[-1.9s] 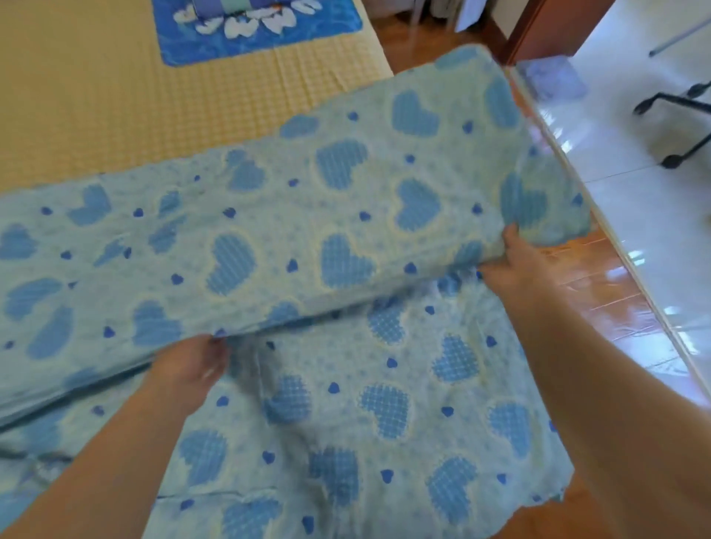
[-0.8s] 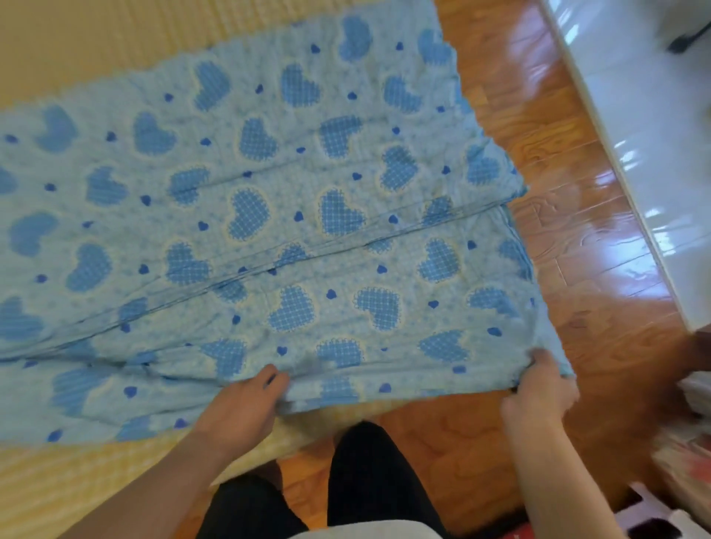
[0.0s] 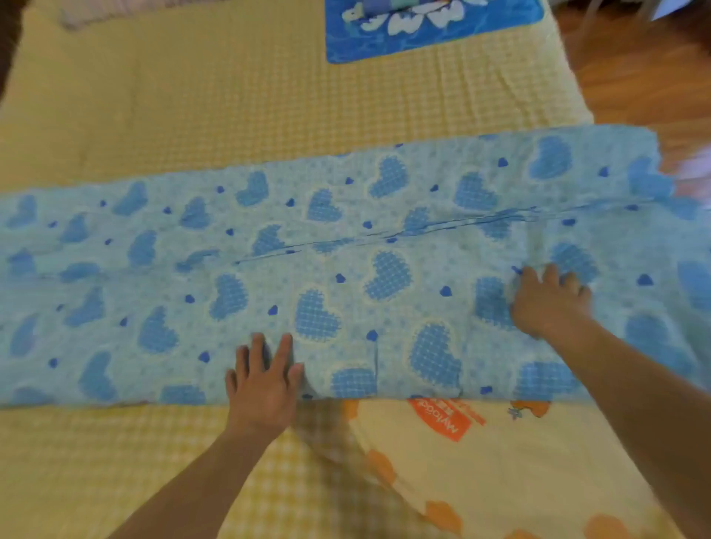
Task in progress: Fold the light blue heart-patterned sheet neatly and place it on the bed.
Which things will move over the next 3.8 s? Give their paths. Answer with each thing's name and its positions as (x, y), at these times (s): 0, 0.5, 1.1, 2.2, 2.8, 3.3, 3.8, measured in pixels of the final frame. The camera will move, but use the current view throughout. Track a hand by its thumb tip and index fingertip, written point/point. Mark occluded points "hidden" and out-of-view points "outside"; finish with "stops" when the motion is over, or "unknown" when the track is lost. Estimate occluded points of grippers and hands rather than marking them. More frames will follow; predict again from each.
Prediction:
light blue heart-patterned sheet: (333, 272) (177, 288) (93, 287) outside outside outside outside
left hand: (297, 363)/(286, 339) (93, 304)/(93, 278) (58, 310)/(52, 284) outside outside outside outside
right hand: (523, 296)/(532, 272) (242, 288)/(239, 249) (111, 293)/(138, 267) outside outside outside outside

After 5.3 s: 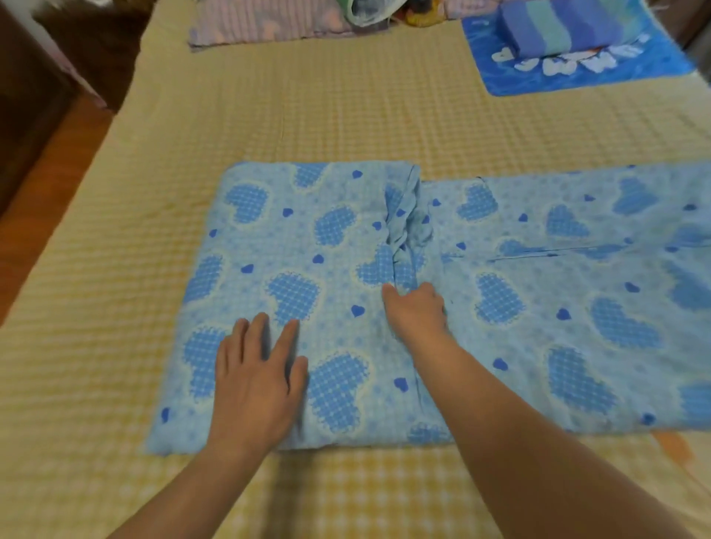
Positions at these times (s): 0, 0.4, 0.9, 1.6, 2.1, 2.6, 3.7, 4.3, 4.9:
light blue heart-patterned sheet: (444, 300) (433, 299) (420, 303) (365, 299) (252, 373) (277, 380) (659, 329) outside outside
yellow checkered bedsheet: (355, 128) (355, 128) (355, 128) (355, 128) (355, 128) (355, 128) (700, 154) outside outside
left hand: (297, 358)/(287, 326) (298, 381)/(290, 343) (310, 379)/(305, 347) (194, 349)/(208, 346) (17, 467)/outside (223, 476)/(241, 428) outside/(708, 376) outside outside
right hand: (385, 281)/(417, 288) (471, 282)/(471, 300) (411, 273)/(422, 247) (414, 337)/(442, 340) (226, 424)/(250, 422) (310, 417)/(322, 399) outside outside outside

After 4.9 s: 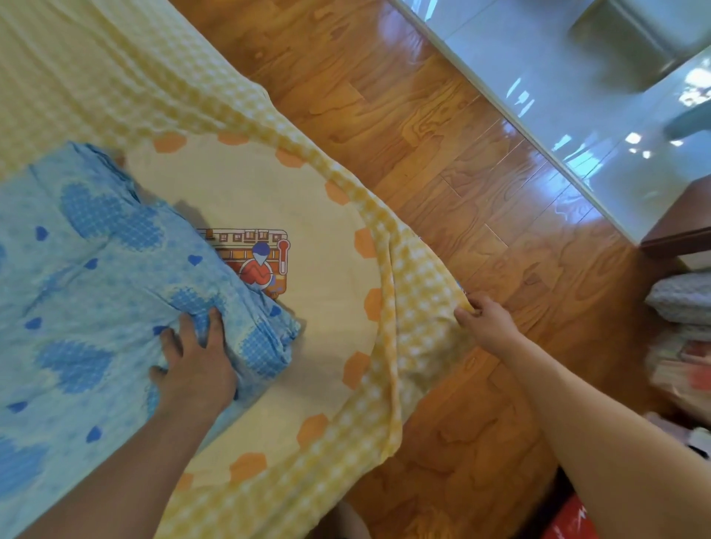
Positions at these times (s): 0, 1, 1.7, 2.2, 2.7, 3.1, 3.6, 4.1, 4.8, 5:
light blue heart-patterned sheet: (111, 317) (21, 421) outside outside outside outside outside outside outside outside
yellow checkered bedsheet: (89, 78) outside stops
left hand: (227, 369)/(207, 305) (152, 409)/(148, 357) outside outside outside outside outside outside unknown
right hand: (455, 310)/(461, 308) (146, 282)/(177, 260) outside outside outside outside outside outside unknown

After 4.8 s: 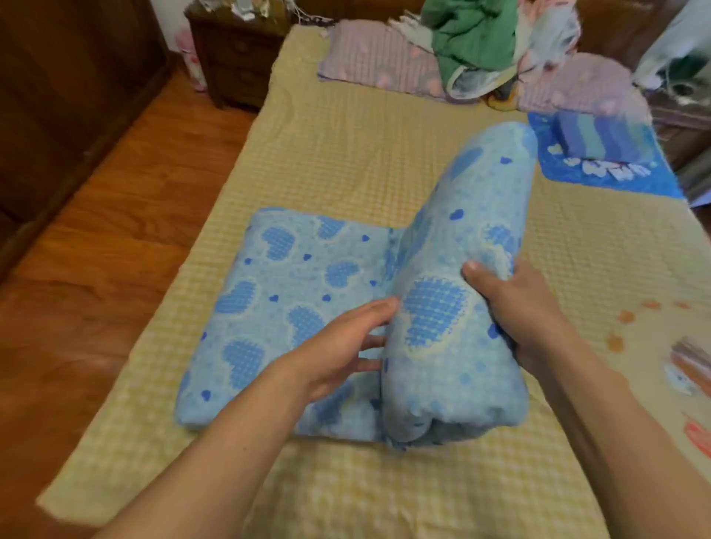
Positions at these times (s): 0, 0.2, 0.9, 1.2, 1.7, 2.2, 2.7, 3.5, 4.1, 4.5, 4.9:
light blue heart-patterned sheet: (372, 300) (307, 274) (296, 298) (312, 285) (312, 285) (299, 297) (291, 311) (290, 313) (284, 315) (297, 318) (292, 322)
yellow checkered bedsheet: (411, 178) (411, 178) (411, 178) (416, 259) (170, 348) (433, 273) stops
left hand: (397, 307)/(414, 312) (172, 277)/(200, 290) (165, 333)/(161, 330) (92, 467)/(82, 468) (25, 530)/(5, 538) (239, 294)/(244, 269) (233, 323)/(226, 293) (260, 385)/(282, 365) (344, 442)/(364, 414) (263, 288)/(256, 263) (234, 280)/(228, 289)
right hand: (467, 265)/(463, 260) (232, 274)/(234, 278) (294, 356)/(315, 325) (236, 363)/(252, 336) (230, 367)/(239, 335) (232, 372)/(230, 355) (341, 321)/(363, 305) (334, 287)/(344, 268) (346, 298)/(355, 278) (343, 317)/(367, 295) (348, 317)/(361, 326)

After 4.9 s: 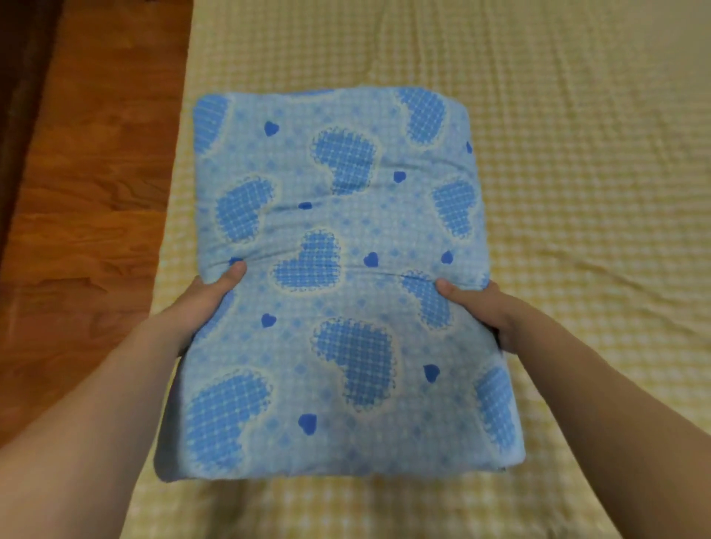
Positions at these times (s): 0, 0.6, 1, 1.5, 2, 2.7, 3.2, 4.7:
light blue heart-patterned sheet: (339, 283) (513, 374) outside outside outside outside outside outside
left hand: (249, 266)/(246, 271) (520, 400)/(473, 352) outside outside unknown
right hand: (434, 284)/(444, 283) outside outside unknown

